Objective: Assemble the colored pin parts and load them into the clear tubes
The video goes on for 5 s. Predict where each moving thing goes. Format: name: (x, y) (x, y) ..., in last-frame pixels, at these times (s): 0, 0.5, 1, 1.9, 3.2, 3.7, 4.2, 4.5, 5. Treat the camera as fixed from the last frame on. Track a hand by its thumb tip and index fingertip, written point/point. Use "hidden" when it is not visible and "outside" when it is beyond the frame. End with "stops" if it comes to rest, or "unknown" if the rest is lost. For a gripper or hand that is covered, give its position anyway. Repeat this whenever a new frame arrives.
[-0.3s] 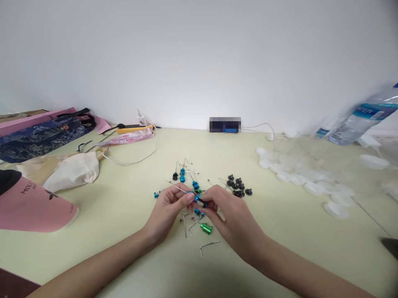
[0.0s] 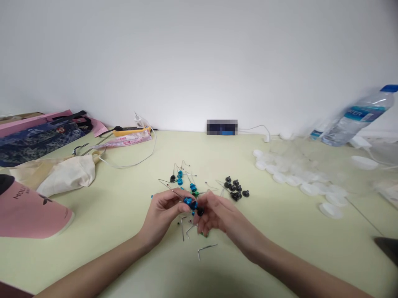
blue metal pin part: (189, 202) (191, 202) (186, 190) hidden hidden (181, 201) stops
left hand: (191, 205)/(192, 201) (192, 204)/(193, 200) (187, 191)/(189, 189) (193, 207)/(204, 205) (192, 207)/(193, 201) (161, 167)/(163, 175) (161, 173)/(160, 180) (159, 173)/(157, 174) (175, 177)/(173, 175)
right hand: (206, 192)/(197, 209) (204, 194)/(194, 214) (210, 195)/(208, 202) (208, 187)/(207, 194) (198, 201)/(198, 222) (200, 197)/(201, 205) (206, 196)/(204, 199) (205, 198)/(204, 202) (205, 199)/(203, 203)

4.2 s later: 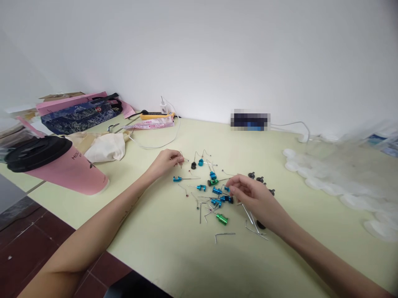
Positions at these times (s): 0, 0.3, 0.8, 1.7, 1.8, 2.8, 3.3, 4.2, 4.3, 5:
black metal pin part: (193, 166) (193, 166) (193, 161) (223, 195) (225, 199) (188, 164) (188, 163) hidden hidden hidden
green metal pin part: (213, 182) (213, 182) (213, 182) (213, 182) (213, 182) (213, 182) (217, 177) (217, 164) stops
black thumb screw: (209, 183) (209, 183) (209, 183) (209, 183) (209, 183) (209, 183) (212, 179) (220, 166) (220, 166) (217, 164)
silver hex key: hidden hidden hidden (236, 184) (234, 190) (209, 165) hidden hidden hidden hidden
left hand: (185, 158)/(183, 165) (182, 158)/(180, 158) (197, 164)/(195, 162) (225, 191)/(228, 193) (227, 195)/(232, 198) (193, 158)/(186, 162) (221, 186)/(220, 182) (218, 164)/(217, 162) (217, 161)/(214, 162) (210, 156)/(212, 159)
right hand: (231, 187)/(227, 190) (230, 188)/(227, 192) (231, 189)/(228, 192) (239, 176)/(241, 190) (236, 179)/(237, 193) (217, 166)/(212, 170) (225, 170)/(222, 177) (221, 154)/(216, 176) (218, 158)/(217, 172) (219, 155)/(215, 169)

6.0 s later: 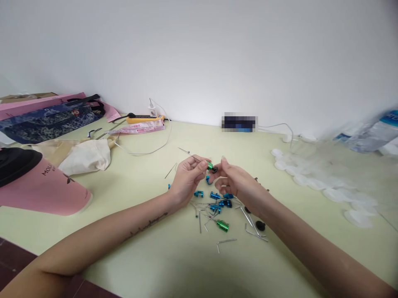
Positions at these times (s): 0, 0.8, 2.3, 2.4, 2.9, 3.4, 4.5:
black thumb screw: (215, 170) (216, 170) (217, 169) (217, 167) (224, 177) (230, 186) (230, 186)
left hand: (208, 160)/(209, 162) (208, 160)/(208, 164) (210, 156)/(208, 170) (211, 156)/(208, 167) (208, 152)/(207, 167) (186, 171)/(186, 170) (201, 185)/(197, 184)
right hand: (217, 161)/(213, 171) (217, 161)/(213, 176) (213, 174)/(211, 164) (212, 171)/(211, 159) (223, 168)/(216, 172) (223, 174)/(219, 177) (266, 195)/(257, 199)

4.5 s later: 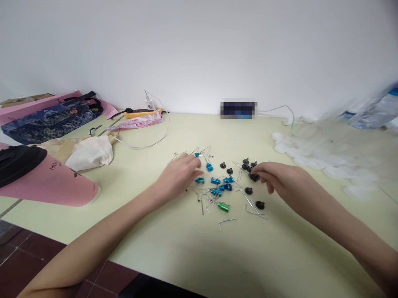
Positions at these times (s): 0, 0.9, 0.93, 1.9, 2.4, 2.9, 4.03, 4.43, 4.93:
blue metal pin part: (225, 187) (233, 184) (233, 185) (247, 187) (248, 187) (243, 182) (243, 185) (243, 187) (227, 174)
black thumb screw: (229, 188) hidden hidden (253, 188) (254, 187) (249, 185) (252, 186) (251, 188) hidden
left hand: (201, 172)/(197, 171) (230, 190)/(228, 186) (231, 189)/(229, 185) (237, 191)/(235, 190) (237, 188)/(232, 189) (233, 186)/(231, 187) (238, 188)/(230, 188) (236, 189)/(231, 189) (233, 171)/(222, 182)
right hand: (265, 176)/(256, 181) (234, 185)/(238, 189) (236, 184)/(240, 189) (249, 186)/(244, 177) (253, 179)/(246, 188) (250, 186)/(245, 174) (252, 185)/(247, 171) (251, 184)/(246, 175) (253, 185)/(244, 184)

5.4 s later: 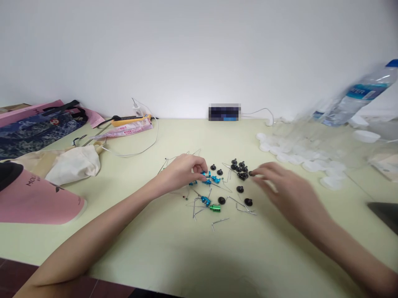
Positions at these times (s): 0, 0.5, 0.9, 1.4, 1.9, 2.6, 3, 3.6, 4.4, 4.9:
white plastic cap: hidden (304, 205) (226, 238) stops
blue metal pin part: (207, 182) (196, 186) (198, 185) (205, 180) (210, 177) (206, 191) (206, 196) (202, 197) (200, 203) hidden
silver hex key: (236, 201) (236, 201) (236, 201) (232, 198) (215, 184) (215, 183) (208, 192) (209, 192) (210, 198) (213, 192)
left hand: (207, 177)/(206, 176) (193, 186)/(197, 187) (196, 186)/(198, 186) (199, 175)/(204, 175) (194, 180)/(208, 172) (204, 194)/(203, 189) (206, 191)/(205, 188) (204, 191)/(207, 191) (208, 193)/(207, 206) (203, 197)/(210, 197)
right hand: (257, 181)/(254, 181) (291, 221)/(287, 212) (238, 223)/(239, 220) (246, 211)/(240, 214) (223, 179)/(220, 184) (218, 187)/(215, 190) (212, 197)/(208, 199) (213, 196)/(217, 206) (218, 208)/(212, 203) (217, 188)/(226, 203)

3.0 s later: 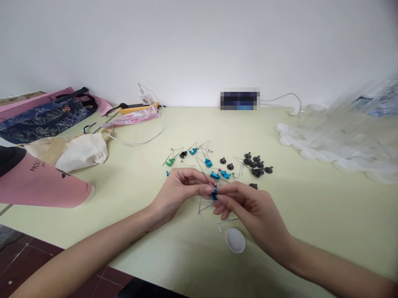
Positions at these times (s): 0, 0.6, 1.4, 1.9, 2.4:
blue metal pin part: (214, 195) (209, 194) (208, 201) hidden hidden
silver hex key: (217, 190) (218, 191) (219, 198) (224, 192) (226, 197)
left hand: (214, 189)/(214, 185) (212, 188)/(215, 189) (216, 192)/(214, 206) (210, 195)/(220, 196) (205, 198)/(217, 195)
right hand: (222, 197)/(217, 198) (223, 195)/(227, 207) (228, 211)/(221, 203) (228, 187)/(238, 204) (232, 185)/(226, 212)

